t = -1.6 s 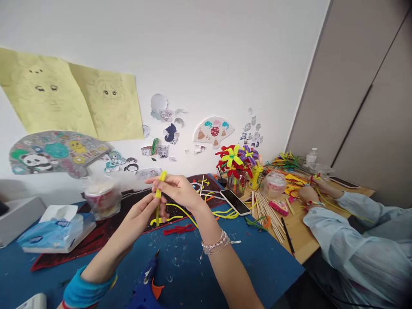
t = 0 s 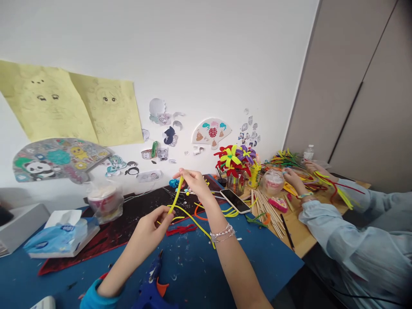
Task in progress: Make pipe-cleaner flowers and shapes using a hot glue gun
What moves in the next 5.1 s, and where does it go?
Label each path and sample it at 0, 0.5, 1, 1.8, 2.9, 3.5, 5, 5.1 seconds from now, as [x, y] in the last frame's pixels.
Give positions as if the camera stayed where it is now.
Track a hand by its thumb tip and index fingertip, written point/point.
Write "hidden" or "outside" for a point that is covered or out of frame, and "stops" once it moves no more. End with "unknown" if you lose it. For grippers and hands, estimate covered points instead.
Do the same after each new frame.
folded yellow pipe cleaner: [176, 197] [157, 212] [159, 202] [157, 204] [161, 204] [156, 217] [147, 205] [147, 205]
long yellow pipe cleaner: hidden hidden hidden hidden [198, 205] [180, 234] [167, 213] [166, 215]
left hand: [176, 215]/[173, 220] [163, 203]/[165, 211] [160, 204]/[162, 214] [159, 207]/[163, 210] [163, 207]/[165, 213] [161, 205]/[164, 212] [161, 211]/[164, 204] [165, 212]/[165, 202]
right hand: [181, 169]/[173, 177] [160, 197]/[155, 195] [164, 187]/[161, 186] [193, 205]/[196, 203] [187, 179]/[187, 185] [177, 171]/[173, 171] [159, 189]/[148, 188] [161, 187]/[151, 187]

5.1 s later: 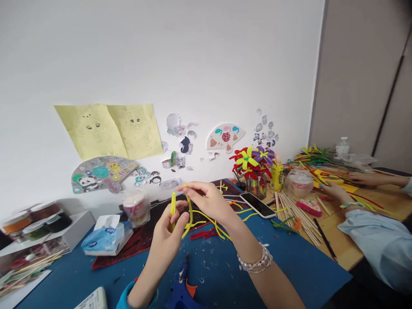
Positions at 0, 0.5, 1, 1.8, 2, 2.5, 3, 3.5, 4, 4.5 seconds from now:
folded yellow pipe cleaner: [173, 207] [176, 208] [171, 204] [142, 206] [131, 206] [151, 201] [155, 202] [149, 202] [134, 200] [162, 199]
long yellow pipe cleaner: [191, 215] [173, 247] [181, 242] [159, 226] [150, 226] [161, 230] [164, 233] hidden hidden hidden
long yellow pipe cleaner: hidden [215, 217] [207, 208] [165, 233] [156, 230] [165, 239] [168, 244] [168, 245] [156, 231] [173, 245]
long yellow pipe cleaner: hidden hidden hidden [218, 225] [218, 225] [214, 222] [208, 186] [165, 234] [147, 236] [165, 246]
orange pipe cleaner: [212, 224] [212, 224] [212, 224] [212, 224] [212, 224] [212, 224] [208, 229] [159, 245] [164, 224] [170, 226]
left hand: [189, 213]/[188, 204] [185, 212]/[178, 216] [184, 207]/[178, 212] [157, 207]/[148, 207] [148, 204]/[138, 202] [162, 203]/[159, 200] [162, 202]/[168, 201] [159, 200]/[162, 206] [144, 199]/[145, 205] [174, 204]/[175, 206]
right hand: [184, 190]/[175, 191] [211, 199]/[211, 199] [201, 185]/[197, 187] [200, 228]/[194, 226] [212, 213]/[213, 211] [217, 211]/[217, 209] [207, 178]/[202, 177] [169, 221]/[165, 216] [184, 220]/[182, 224] [172, 205]/[159, 204]

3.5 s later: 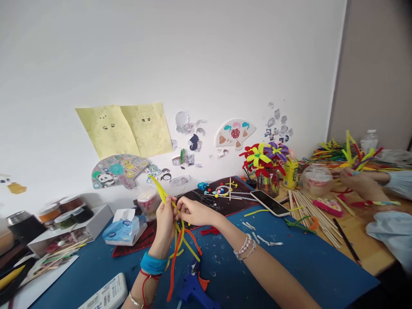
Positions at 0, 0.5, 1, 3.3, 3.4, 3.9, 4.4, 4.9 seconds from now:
folded yellow pipe cleaner: [164, 197] [150, 195] [176, 195] [178, 198] [176, 198] [180, 200] [182, 201] [186, 203]
long yellow pipe cleaner: [182, 238] [170, 225] [187, 238] [188, 234] [188, 232] [193, 234] hidden hidden
long yellow pipe cleaner: [180, 227] [163, 228] [181, 238] [186, 241] [188, 241] [194, 242] hidden hidden
long yellow pipe cleaner: [256, 212] [256, 212] [256, 212] hidden hidden [248, 242] [208, 235] [213, 230]
orange pipe cleaner: [176, 236] [180, 218] [187, 218] [195, 218] [195, 215] [202, 219] [206, 228] [202, 232]
left hand: [172, 195]/[175, 201] [159, 194]/[160, 200] [187, 199]/[187, 202] [190, 199]/[187, 199] [189, 198]/[185, 198] [195, 198]/[192, 200] [193, 198]/[193, 202] [199, 202]/[193, 209]
right hand: [182, 216]/[178, 211] [196, 215]/[195, 219] [185, 201]/[172, 199] [236, 193]/[238, 190] [232, 195]/[234, 193] [197, 188]/[197, 188] [196, 183]/[199, 186] [193, 188]/[196, 190]

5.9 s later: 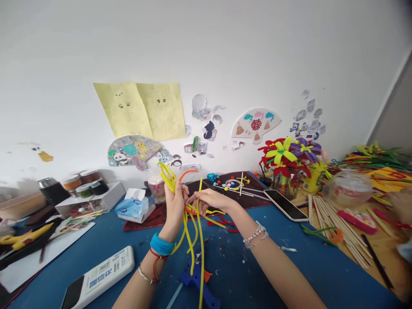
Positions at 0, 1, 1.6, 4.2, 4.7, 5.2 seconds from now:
folded yellow pipe cleaner: [171, 185] hidden [141, 185] [188, 189] [195, 188] [194, 187]
long yellow pipe cleaner: [202, 240] [193, 235] [237, 224] hidden [234, 220] [261, 200]
orange pipe cleaner: [183, 193] [177, 188] [224, 189] hidden [230, 172] [275, 168]
right hand: [194, 195]/[190, 205] [196, 182]/[186, 182] [249, 154]/[241, 159] unknown

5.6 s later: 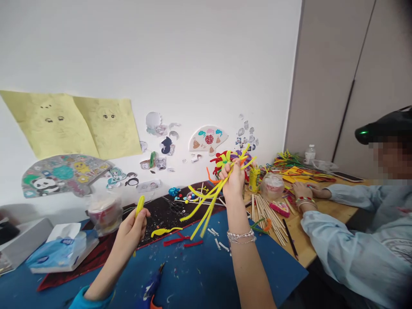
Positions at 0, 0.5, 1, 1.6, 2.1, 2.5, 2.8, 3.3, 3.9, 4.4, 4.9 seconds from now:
folded yellow pipe cleaner: [138, 212] [145, 215] [149, 222] [136, 215] [146, 216] [156, 256] [151, 264] stops
long yellow pipe cleaner: [147, 225] [137, 252] [146, 249] [146, 236] [166, 217] [171, 220] [167, 219] [169, 222] [149, 217] [138, 213] [169, 204]
long yellow pipe cleaner: [216, 197] [222, 203] [234, 227] stops
orange pipe cleaner: [222, 180] [182, 185] [207, 203] [203, 208] stops
left hand: [147, 210]/[149, 216] [152, 212]/[153, 220] [156, 214]/[159, 222] [140, 212]/[140, 210] [150, 214]/[148, 211] [158, 218]/[158, 212] [159, 215]/[161, 214] [163, 228]/[167, 217] [125, 205]/[135, 206] [88, 213]/[98, 203] [154, 226]/[159, 222]
right hand: [238, 157]/[233, 163] [178, 195]/[182, 191] [190, 221]/[194, 219] [184, 221]/[189, 209] [172, 235]/[170, 218] [180, 229]/[173, 216] [183, 223]/[176, 213] [183, 222]/[177, 218] [179, 225]/[174, 225] [180, 225]/[175, 225] [174, 230]/[170, 223]

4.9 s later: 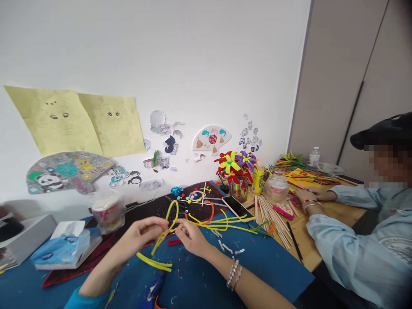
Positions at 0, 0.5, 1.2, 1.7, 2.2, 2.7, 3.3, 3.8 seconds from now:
long yellow pipe cleaner: [174, 203] [180, 222] [153, 219] [140, 193] [177, 219] [178, 247] [148, 215] [142, 221]
left hand: [160, 226]/[165, 222] [167, 236]/[170, 228] [141, 211]/[143, 211] [108, 208]/[105, 208] [163, 237]/[167, 241] [156, 219]/[147, 231] [115, 212]/[118, 209] unknown
right hand: [178, 230]/[175, 223] [177, 236]/[176, 243] [180, 230]/[178, 233] [184, 227]/[179, 230] [183, 229]/[182, 211] [176, 245]/[164, 246] [174, 239]/[167, 238] [180, 233]/[176, 230]

